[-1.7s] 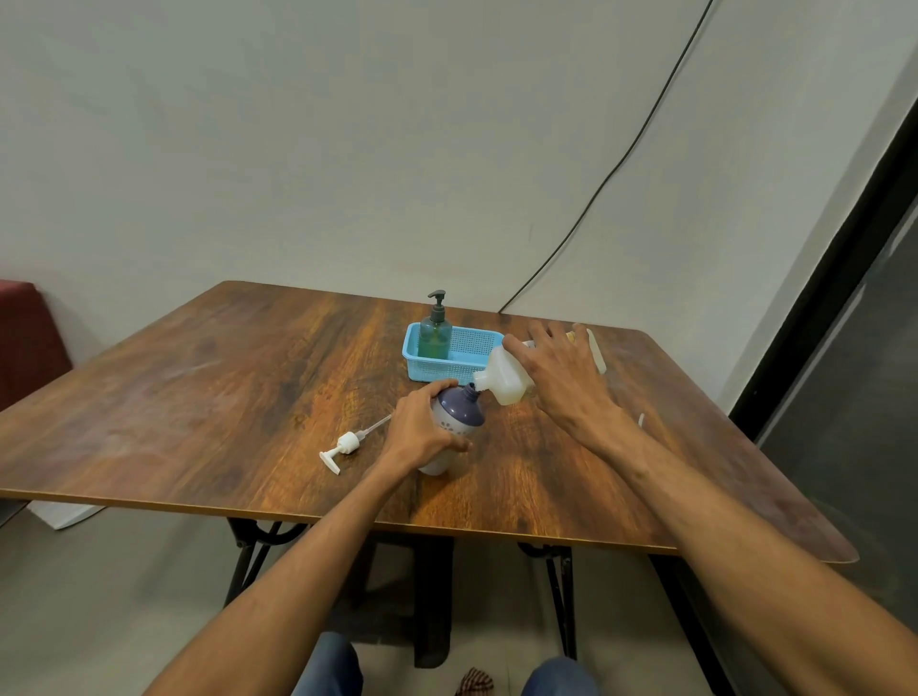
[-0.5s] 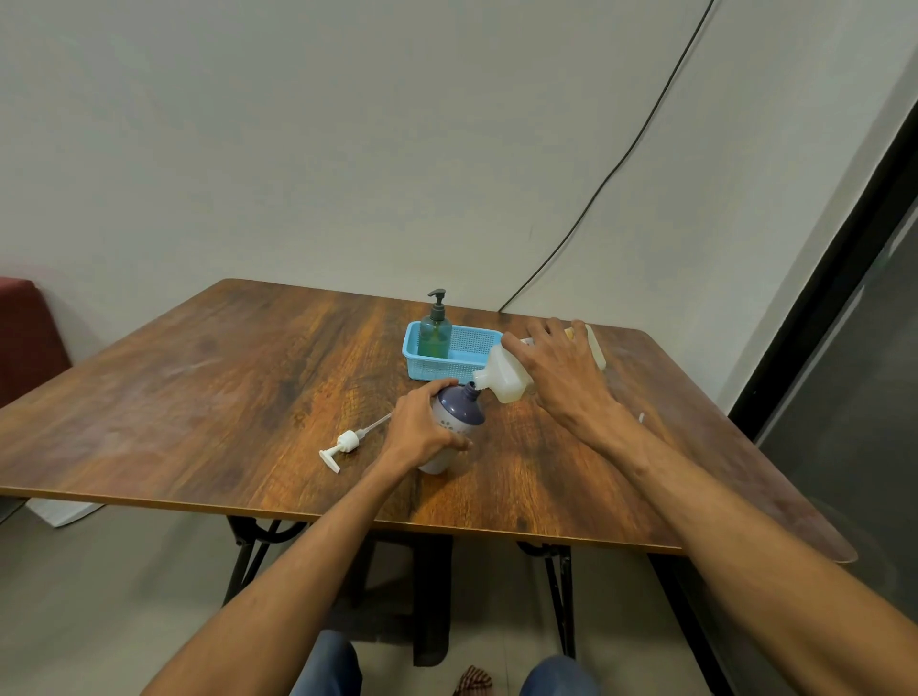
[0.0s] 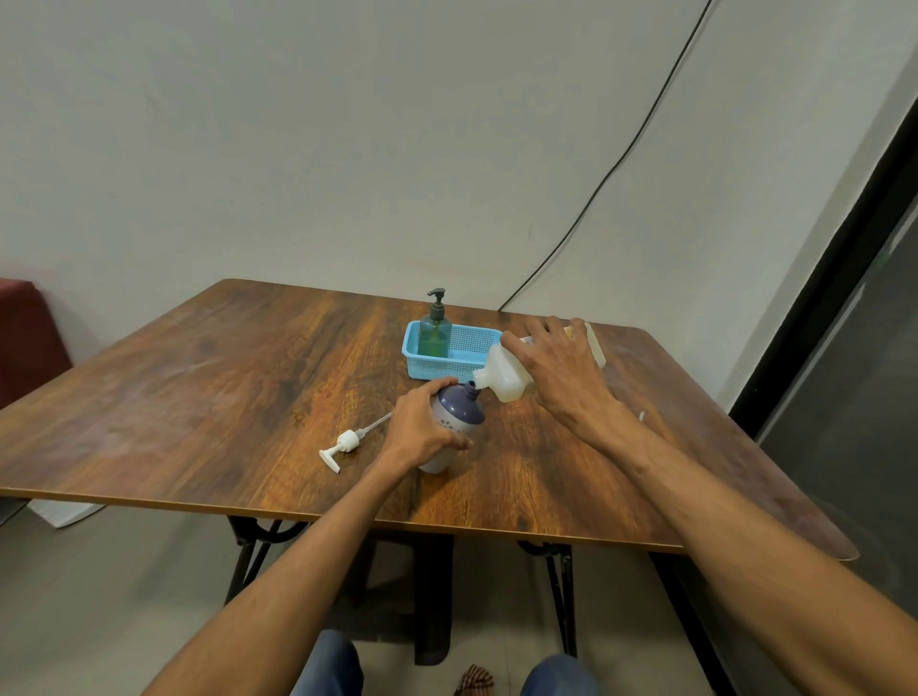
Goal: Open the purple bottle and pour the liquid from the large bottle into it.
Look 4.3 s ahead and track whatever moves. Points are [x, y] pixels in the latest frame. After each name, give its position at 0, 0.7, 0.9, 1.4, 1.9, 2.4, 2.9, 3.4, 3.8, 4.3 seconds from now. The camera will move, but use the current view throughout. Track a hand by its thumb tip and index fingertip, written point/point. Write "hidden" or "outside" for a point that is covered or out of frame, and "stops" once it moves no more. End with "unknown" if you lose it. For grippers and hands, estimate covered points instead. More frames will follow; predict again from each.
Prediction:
purple bottle: [452, 425] [451, 425] [452, 424] [451, 424] [451, 425] [450, 423] [450, 423] [443, 423] [435, 425] [430, 428]
large translucent white bottle: [542, 357] [541, 356] [542, 355] [541, 355] [539, 355] [539, 353] [538, 356] [517, 388] [530, 416] [529, 421]
left hand: [472, 445]/[452, 383] [472, 445]/[452, 382] [472, 445]/[450, 382] [472, 445]/[452, 383] [472, 445]/[451, 383] [472, 444]/[451, 383] [469, 443]/[450, 383] [468, 441]/[446, 382] [458, 443]/[436, 384] [452, 444]/[427, 386]
right hand: [539, 382]/[514, 341] [537, 375]/[513, 338] [536, 370]/[512, 335] [537, 369]/[511, 335] [533, 369]/[509, 334] [538, 373]/[512, 340] [541, 373]/[511, 340] [503, 421]/[522, 361] [503, 432]/[550, 386] [502, 433]/[553, 392]

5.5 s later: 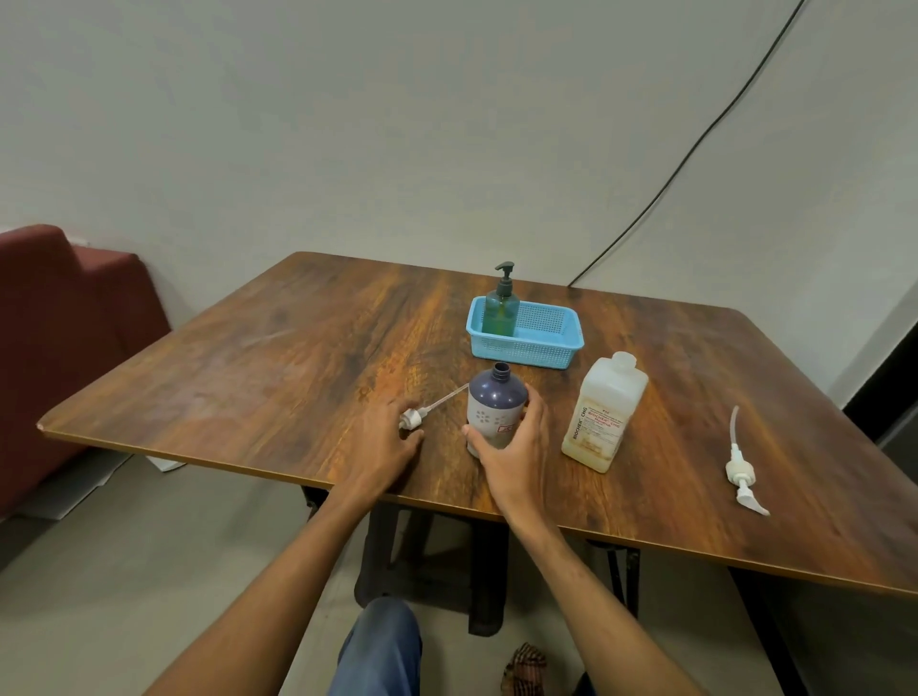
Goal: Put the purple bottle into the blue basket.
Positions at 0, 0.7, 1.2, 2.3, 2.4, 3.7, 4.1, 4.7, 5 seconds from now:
white pump head with short tube: [412, 418] [416, 341] [455, 302] [503, 346] [503, 352] [503, 366] stops
left hand: [422, 429]/[421, 404] [425, 346]/[417, 330] [474, 310]/[458, 300] [512, 357]/[500, 348] [512, 363]/[500, 354] [508, 370]/[507, 350] stops

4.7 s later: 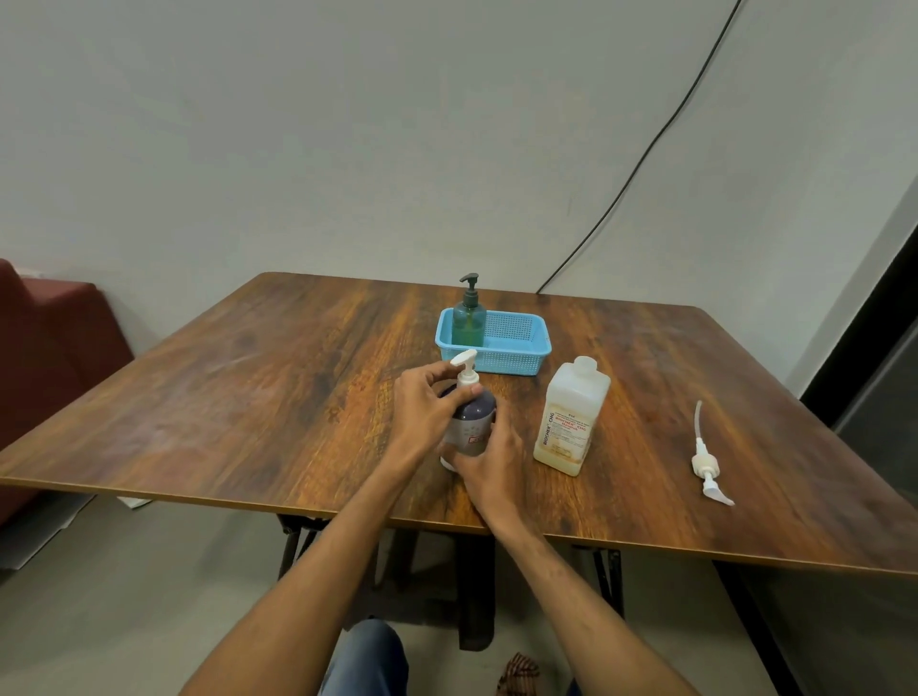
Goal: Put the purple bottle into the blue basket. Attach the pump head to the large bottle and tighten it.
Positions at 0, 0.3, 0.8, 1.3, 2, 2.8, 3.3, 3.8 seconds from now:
purple bottle: [470, 423] [469, 422] [463, 386] [524, 290] [516, 327] stops
white pump head with short tube: [468, 376] [468, 376] [467, 332] [531, 237] [522, 293] stops
left hand: [477, 385]/[466, 366] [475, 386]/[466, 363] [483, 352]/[465, 315] [497, 283]/[480, 260] [500, 322]/[494, 303] [517, 340]/[507, 317] [563, 423]/[538, 371] [594, 445]/[557, 367]
right hand: [438, 446]/[484, 396] [438, 444]/[482, 395] [444, 381]/[480, 347] [506, 284]/[538, 263] [508, 335]/[524, 306] [572, 332]/[583, 314] [650, 420]/[651, 397] [680, 466]/[688, 439]

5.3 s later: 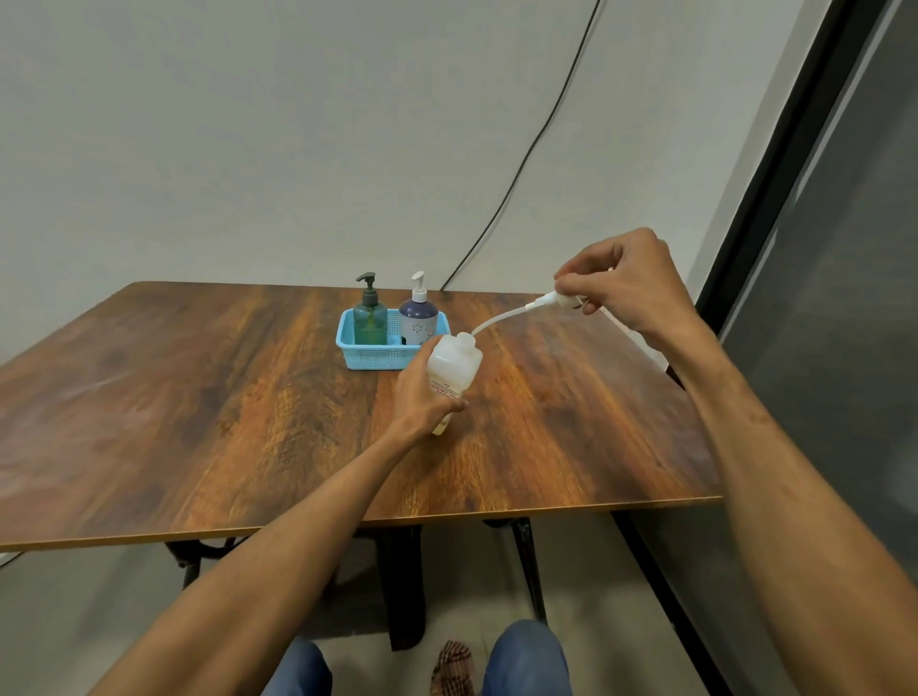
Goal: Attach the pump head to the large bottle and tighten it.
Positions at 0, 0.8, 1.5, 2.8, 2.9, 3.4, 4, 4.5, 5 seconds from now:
large translucent white bottle: [450, 379] [444, 383] [459, 380] [454, 405] stops
white pump head with cream collar and long tube: [568, 299] [532, 276] [484, 328] [463, 346] [458, 346] stops
left hand: [470, 402]/[442, 341] [460, 407]/[436, 343] [478, 405]/[450, 339] [476, 425]/[445, 363] stops
right hand: [567, 287]/[558, 284] [524, 273]/[518, 271] [473, 349]/[474, 306] [462, 364]/[459, 344] [452, 366]/[461, 346] [440, 369]/[464, 332] [433, 367]/[459, 316] [445, 365]/[465, 312] [441, 370]/[457, 342]

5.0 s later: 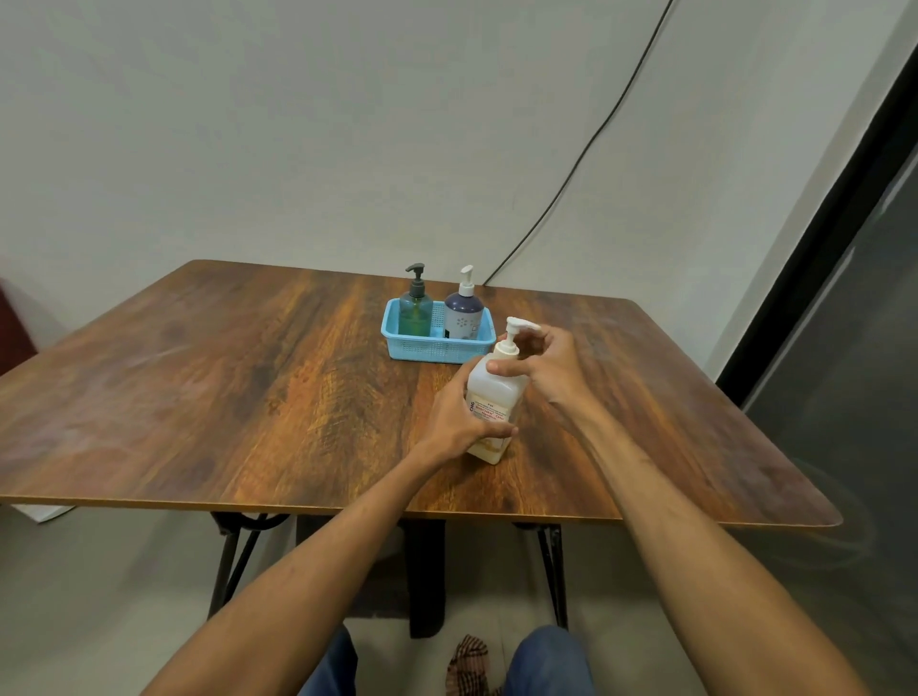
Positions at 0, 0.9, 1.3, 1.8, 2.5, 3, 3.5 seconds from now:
large translucent white bottle: [495, 406] [491, 407] [490, 406] [490, 406] [486, 407] [520, 339] [599, 256]
white pump head with cream collar and long tube: [506, 347] [503, 348] [499, 348] [500, 348] [494, 349] [531, 287] [609, 223]
left hand: [517, 429]/[489, 362] [516, 429]/[484, 364] [514, 429]/[481, 361] [521, 430]/[483, 362] [506, 424]/[462, 373] [522, 347]/[502, 311] [597, 266]/[582, 236]
right hand: [489, 367]/[506, 339] [477, 366]/[507, 346] [484, 363]/[494, 339] [484, 360]/[494, 340] [503, 412]/[519, 359] [521, 362]/[530, 312] [597, 277]/[607, 243]

